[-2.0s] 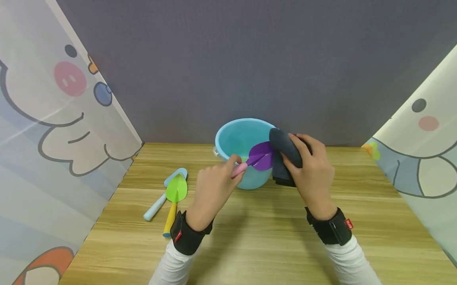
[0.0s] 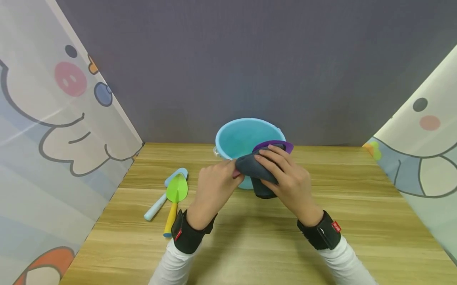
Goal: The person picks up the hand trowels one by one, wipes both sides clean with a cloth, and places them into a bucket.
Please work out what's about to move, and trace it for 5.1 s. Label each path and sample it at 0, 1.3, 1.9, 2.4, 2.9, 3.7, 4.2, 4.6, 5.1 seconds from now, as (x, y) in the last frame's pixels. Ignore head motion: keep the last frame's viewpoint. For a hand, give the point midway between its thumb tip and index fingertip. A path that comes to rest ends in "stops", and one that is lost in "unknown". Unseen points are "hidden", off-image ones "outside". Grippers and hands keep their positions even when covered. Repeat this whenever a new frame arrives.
purple trowel with pink handle: (254, 154) (257, 152) (249, 163) (252, 160) (252, 162) (251, 159) (248, 154) (250, 153) (257, 154)
dark gray folded cloth: (261, 170) (267, 169) (273, 165) (282, 160) (287, 159) (299, 154) (298, 154) (290, 160) (268, 173)
left hand: (233, 177) (241, 174) (246, 170) (244, 170) (242, 168) (241, 168) (240, 165) (243, 166) (247, 172)
right hand: (257, 168) (264, 163) (271, 160) (284, 151) (290, 148) (305, 142) (304, 143) (295, 151) (270, 169)

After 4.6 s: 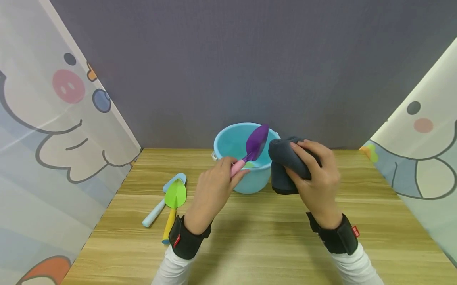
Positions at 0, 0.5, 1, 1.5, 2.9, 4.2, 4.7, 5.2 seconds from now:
purple trowel with pink handle: (248, 157) (255, 158) (261, 158) (262, 159) (261, 175) (265, 176) (266, 177) (263, 174)
dark gray folded cloth: (287, 163) (266, 176) (263, 178) (265, 179) (281, 170) (296, 162) (303, 158) (304, 156)
left hand: (241, 170) (245, 176) (242, 183) (245, 181) (255, 184) (256, 187) (257, 187) (255, 184)
right hand: (293, 154) (268, 172) (262, 173) (264, 171) (286, 159) (304, 151) (312, 147) (314, 143)

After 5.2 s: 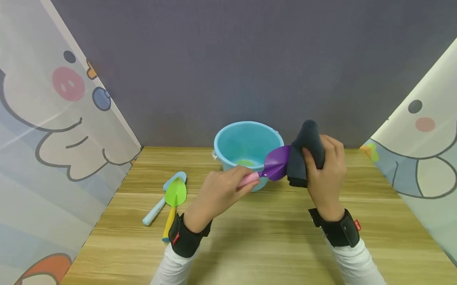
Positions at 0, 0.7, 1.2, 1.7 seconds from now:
purple trowel with pink handle: (264, 173) (238, 150) (248, 145) (248, 157)
left hand: (255, 183) (231, 160) (237, 147) (241, 155)

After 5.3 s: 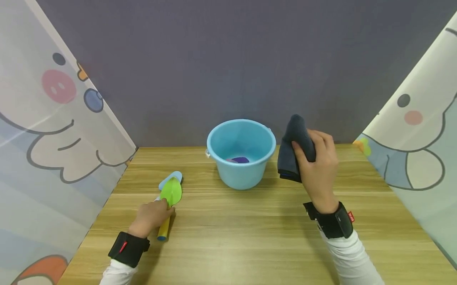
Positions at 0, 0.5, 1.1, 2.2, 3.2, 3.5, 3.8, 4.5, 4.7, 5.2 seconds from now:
green trowel with yellow handle: (169, 207) (168, 204) (177, 169) (245, 157) (245, 151) (245, 150) (246, 151) (238, 162) stops
dark gray folded cloth: (294, 149) (293, 149) (291, 150) (263, 167) (252, 171) (252, 171) (252, 171) (257, 166) (259, 165) (264, 162)
left hand: (164, 216) (162, 212) (168, 179) (237, 169) (237, 179) (238, 178) (239, 179) (239, 175) stops
right hand: (303, 137) (301, 137) (298, 139) (265, 157) (249, 165) (250, 165) (250, 164) (256, 159) (259, 157) (266, 153)

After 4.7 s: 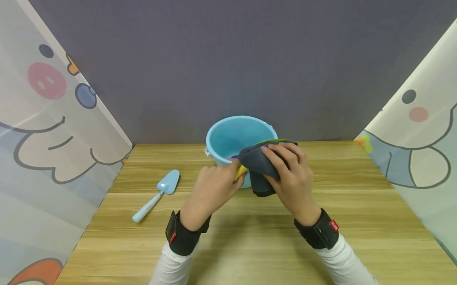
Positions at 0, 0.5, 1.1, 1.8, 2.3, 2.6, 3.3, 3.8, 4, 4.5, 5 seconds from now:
green trowel with yellow handle: (246, 166) (246, 163) (246, 162) (246, 162) (247, 162) (245, 161) (242, 159) (241, 158) (244, 155) stops
dark gray folded cloth: (262, 165) (268, 162) (274, 160) (281, 157) (284, 156) (285, 155) (288, 155) (263, 168) (256, 171) stops
left hand: (239, 176) (238, 175) (237, 174) (236, 175) (236, 175) (234, 174) (231, 173) (233, 172) (234, 173) (236, 177) (237, 178)
right hand: (262, 157) (270, 153) (279, 148) (288, 145) (292, 143) (292, 142) (295, 141) (265, 163) (254, 169) (249, 171) (250, 170)

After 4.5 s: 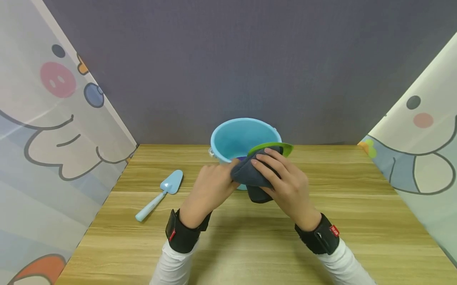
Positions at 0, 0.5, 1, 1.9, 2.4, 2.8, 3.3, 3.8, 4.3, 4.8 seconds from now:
dark gray folded cloth: (257, 173) (257, 172) (259, 172) (265, 169) (272, 165) (276, 163) (280, 161) (283, 160) (287, 159) (292, 158)
left hand: (240, 177) (240, 178) (240, 177) (237, 177) (237, 177) (238, 177) (236, 177) (235, 175) (236, 173) (236, 168)
right hand: (252, 171) (254, 170) (256, 168) (263, 163) (274, 157) (281, 152) (287, 149) (290, 146) (294, 144) (301, 142)

